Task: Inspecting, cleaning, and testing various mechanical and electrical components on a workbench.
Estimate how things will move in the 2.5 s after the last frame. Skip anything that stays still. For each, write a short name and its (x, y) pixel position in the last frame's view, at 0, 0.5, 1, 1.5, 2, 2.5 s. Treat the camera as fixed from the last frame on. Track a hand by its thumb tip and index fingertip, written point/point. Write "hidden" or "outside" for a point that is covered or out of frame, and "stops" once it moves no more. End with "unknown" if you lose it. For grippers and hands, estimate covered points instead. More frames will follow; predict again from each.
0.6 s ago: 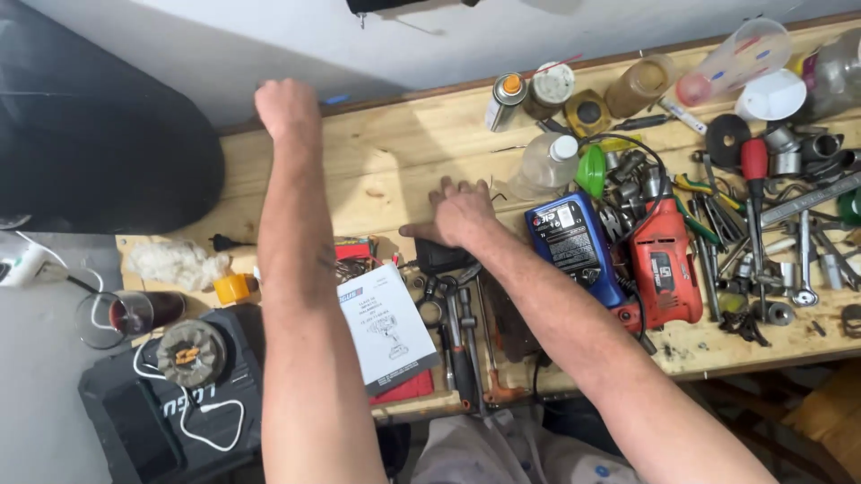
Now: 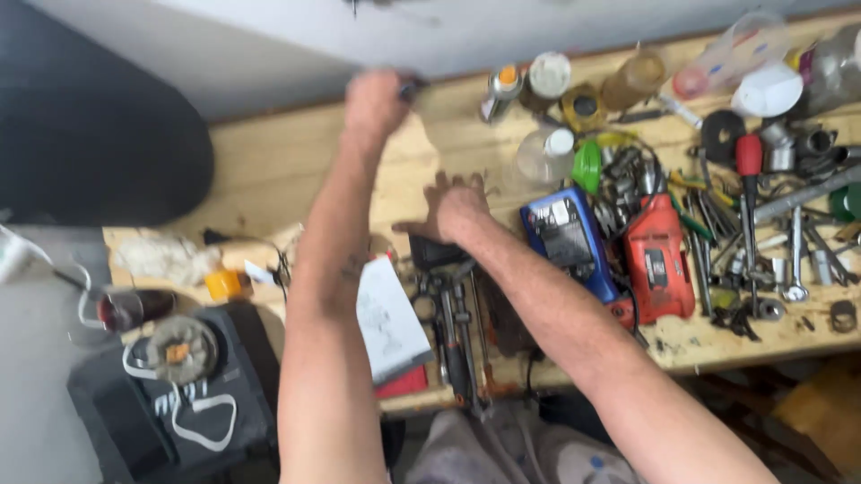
blue-handled paintbrush: (402, 89) (271, 138) (264, 110) (298, 109) (415, 142) (419, 149)
left hand: (419, 109)/(417, 96) (261, 132)/(264, 133) (280, 113)/(280, 106) (292, 112)/(300, 100) (425, 149)/(415, 142) (428, 147)/(420, 137)
right hand: (390, 235)/(434, 202) (387, 237)/(423, 199) (388, 230)/(423, 194) (392, 233)/(425, 191) (406, 231)/(425, 197) (402, 264)/(435, 220)

